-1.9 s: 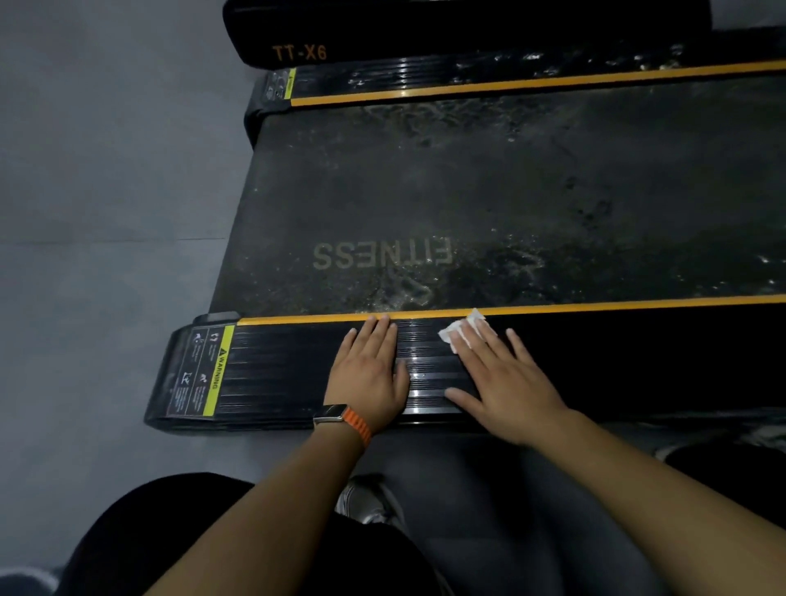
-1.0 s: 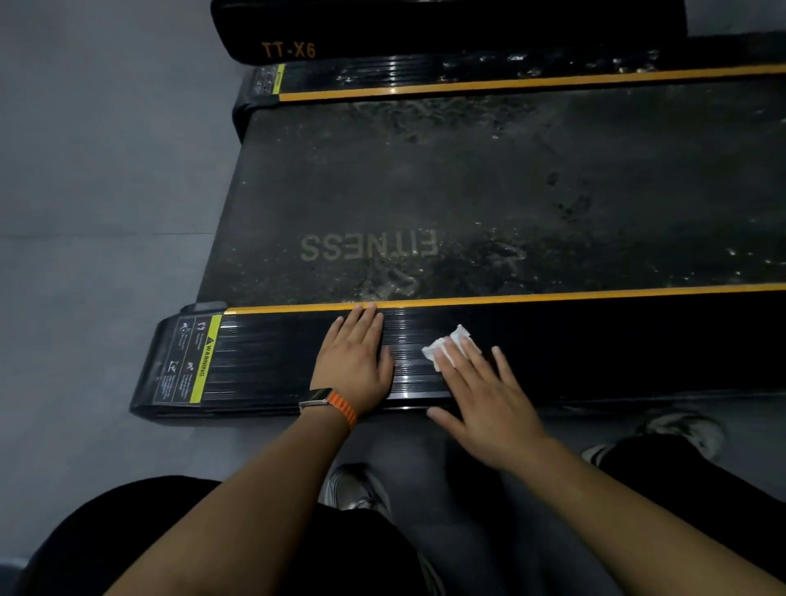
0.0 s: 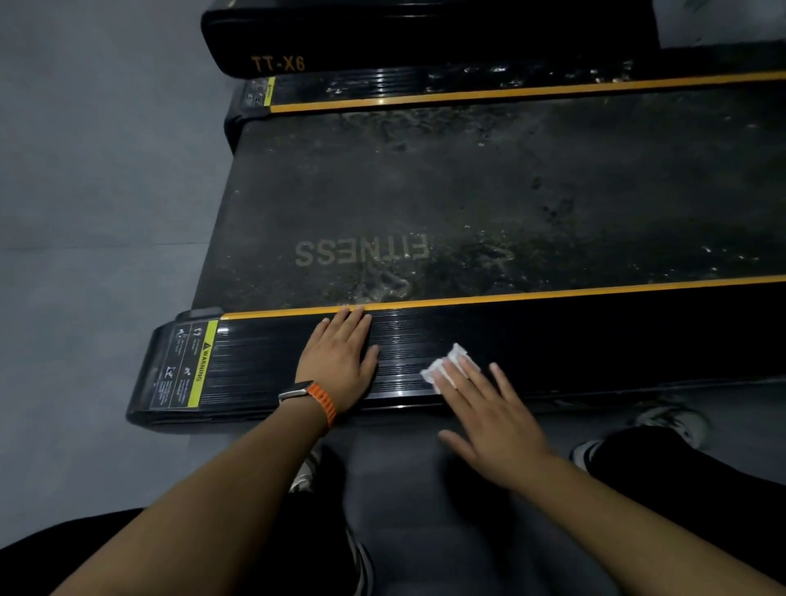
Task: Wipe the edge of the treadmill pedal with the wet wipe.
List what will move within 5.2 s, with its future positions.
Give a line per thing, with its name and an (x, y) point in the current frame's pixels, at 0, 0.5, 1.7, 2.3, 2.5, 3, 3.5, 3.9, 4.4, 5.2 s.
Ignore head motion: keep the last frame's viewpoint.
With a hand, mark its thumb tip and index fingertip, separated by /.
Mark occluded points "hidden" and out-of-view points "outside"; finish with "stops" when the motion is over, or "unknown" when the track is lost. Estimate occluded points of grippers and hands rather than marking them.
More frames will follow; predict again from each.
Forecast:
white wet wipe: (446, 366) (436, 349) (415, 310) (380, 308) (411, 317) (417, 335) (411, 354) (416, 368) (399, 367) (363, 340)
left hand: (373, 343)/(363, 313) (356, 344)/(346, 316) (356, 343)/(345, 315) (355, 345)/(346, 315) (355, 345)/(346, 313) (356, 345)/(345, 314) (355, 346)/(346, 315) (333, 346)/(325, 313) (320, 348)/(311, 317) (319, 346)/(310, 317)
right hand: (444, 434)/(443, 373) (428, 410)/(433, 355) (393, 359)/(409, 309) (365, 355)/(373, 308) (402, 367)/(408, 316) (402, 389)/(413, 335) (394, 416)/(404, 357) (412, 434)/(412, 371) (396, 426)/(395, 368) (359, 395)/(361, 342)

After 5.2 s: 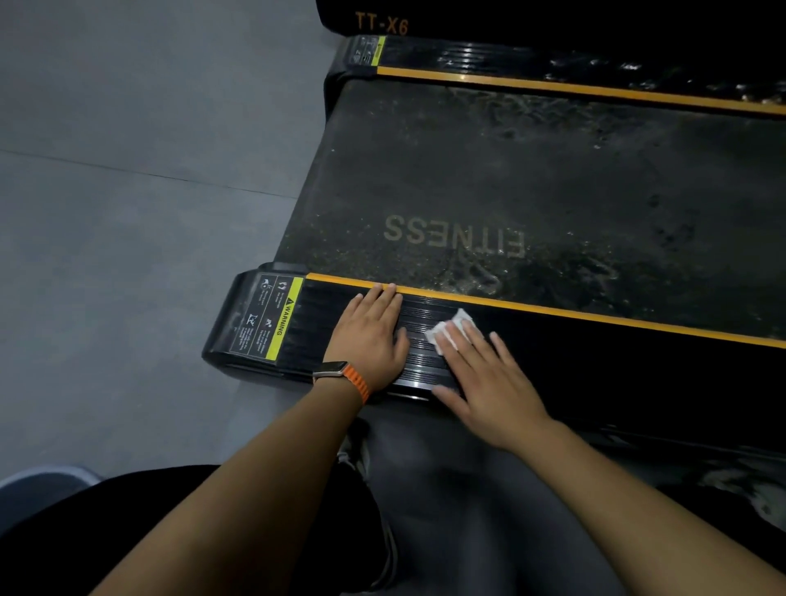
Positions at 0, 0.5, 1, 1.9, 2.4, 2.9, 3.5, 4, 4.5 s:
white wet wipe: (450, 331) (457, 317) (451, 301) (417, 328) (427, 345) (448, 367) (412, 356) (414, 330) (403, 315)
left hand: (404, 327)/(395, 295) (403, 328)/(396, 294) (361, 318)/(360, 288) (356, 321)/(355, 293) (355, 320)/(355, 292) (355, 321)/(355, 291) (330, 316)/(330, 284) (328, 313)/(330, 282) (306, 311)/(309, 279)
right hand: (438, 386)/(445, 332) (442, 367)/(452, 316) (428, 352)/(444, 300) (391, 384)/(411, 328) (402, 407)/(421, 350) (425, 429)/(442, 372) (391, 417)/(407, 359) (383, 386)/(407, 331) (371, 366)/(398, 310)

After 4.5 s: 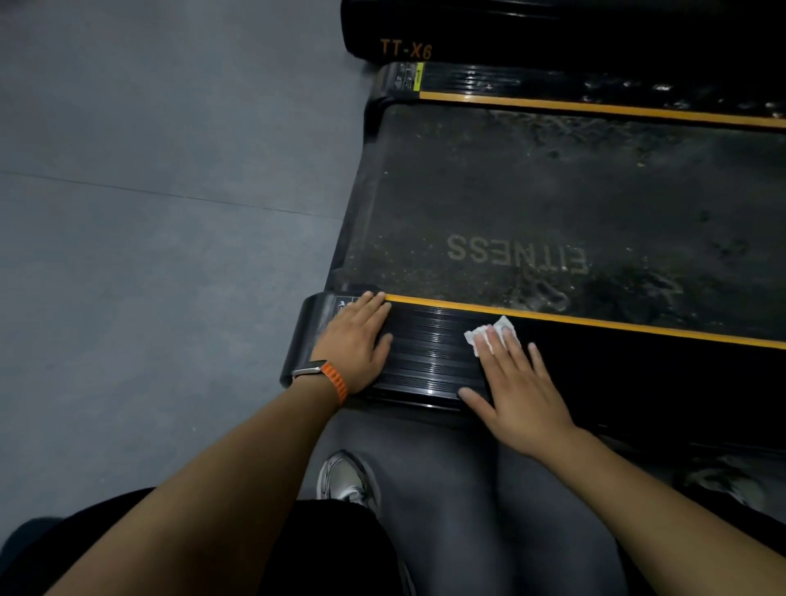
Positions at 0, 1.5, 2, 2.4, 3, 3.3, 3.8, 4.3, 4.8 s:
white wet wipe: (490, 334) (447, 319) (463, 335) (437, 347) (459, 369) (388, 363) (500, 379) (547, 340) (467, 94)
left hand: (389, 332)/(384, 300) (372, 330)/(374, 297) (372, 331)/(373, 299) (373, 330)/(373, 298) (372, 332)/(372, 298) (373, 332)/(373, 300) (377, 332)/(373, 300) (424, 335)/(407, 286) (375, 177)/(346, 150)
right hand: (464, 386)/(481, 330) (419, 370)/(436, 317) (433, 388)/(454, 336) (419, 406)/(429, 347) (438, 434)/(450, 370) (368, 434)/(381, 368) (484, 439)/(492, 379) (535, 427)/(532, 327) (460, 191)/(457, 89)

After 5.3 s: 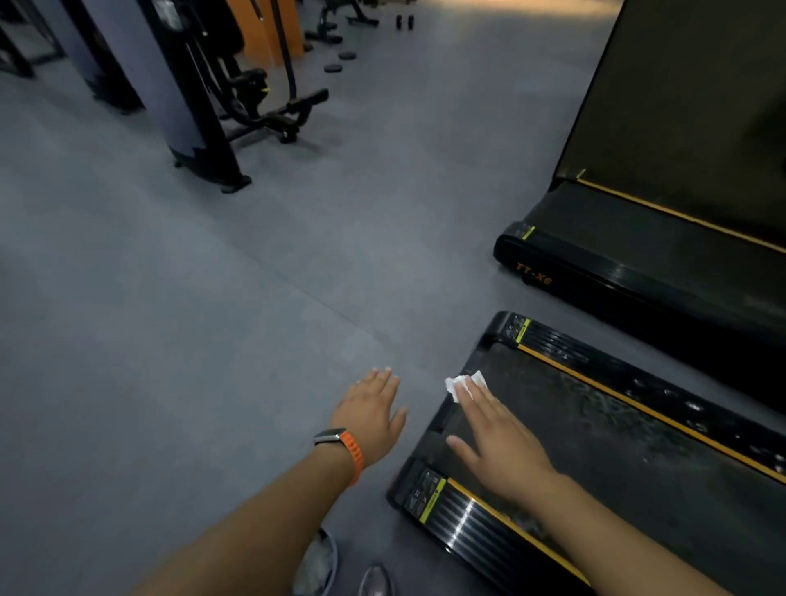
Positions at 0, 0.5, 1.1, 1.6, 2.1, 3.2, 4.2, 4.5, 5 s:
white wet wipe: (465, 386) (442, 291) (406, 156) (471, 109) (601, 92) (695, 236) (546, 341) (544, 343) (532, 342)
left hand: (403, 404)/(394, 370) (395, 319)/(383, 294) (371, 182)/(367, 170) (445, 118)/(444, 108) (567, 97)/(575, 90) (708, 233)/(732, 253) (577, 345)/(576, 361) (575, 353)/(574, 368) (573, 352)/(571, 367)
right hand: (448, 432)/(460, 374) (430, 333)/(436, 283) (392, 183)/(404, 152) (457, 131)/(472, 105) (576, 110)/(602, 88) (673, 226)/(698, 239) (558, 332)/(547, 344) (557, 336)/(542, 349) (553, 342)/(529, 350)

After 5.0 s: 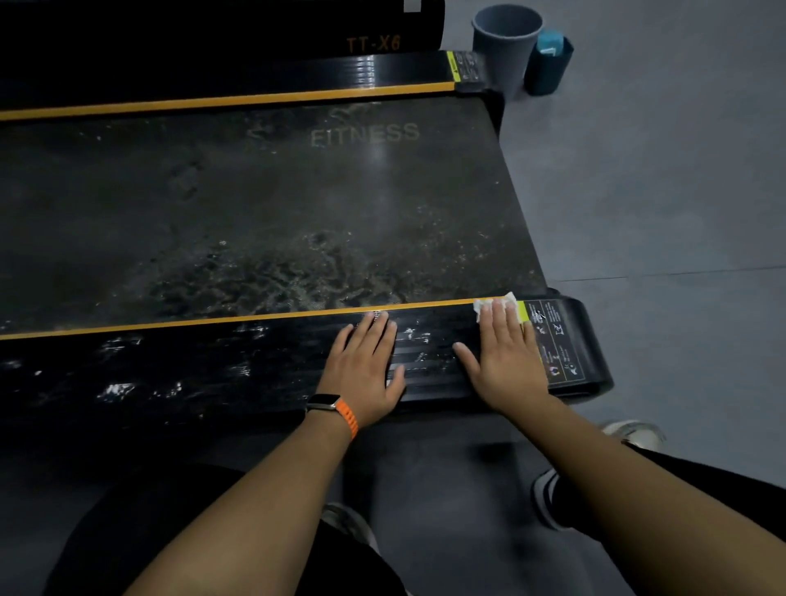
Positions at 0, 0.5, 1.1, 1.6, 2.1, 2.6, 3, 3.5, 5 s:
white wet wipe: (496, 307) (488, 302) (499, 331) (498, 348) (504, 364) (525, 370) (515, 357) (524, 347) (486, 357)
right hand: (458, 343)/(487, 308) (466, 343)/(481, 298) (476, 379)/(496, 332) (466, 402)/(492, 353) (486, 420)/(501, 369) (505, 425)/(520, 373) (491, 409)/(509, 358) (487, 393)/(515, 349) (456, 404)/(481, 358)

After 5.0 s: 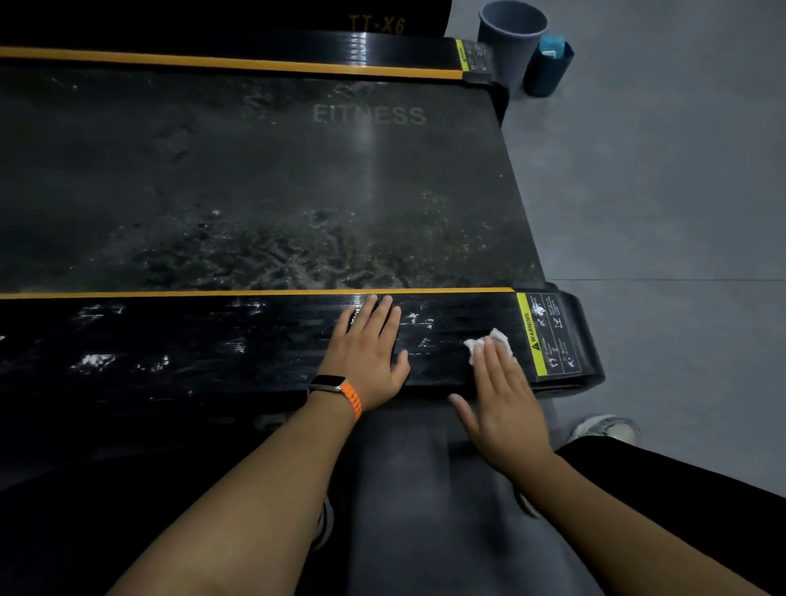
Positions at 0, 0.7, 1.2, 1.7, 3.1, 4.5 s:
white wet wipe: (488, 345) (460, 326) (473, 311) (470, 306) (427, 293) (431, 308)
left hand: (402, 352)/(391, 308) (402, 352)/(391, 309) (402, 351)/(391, 308) (401, 352)/(390, 308) (336, 343)/(324, 304) (334, 342)/(324, 302)
right hand: (455, 390)/(481, 346) (443, 378)/(455, 330) (457, 356)/(467, 313) (447, 346)/(460, 306) (392, 326)/(425, 296) (398, 356)/(430, 311)

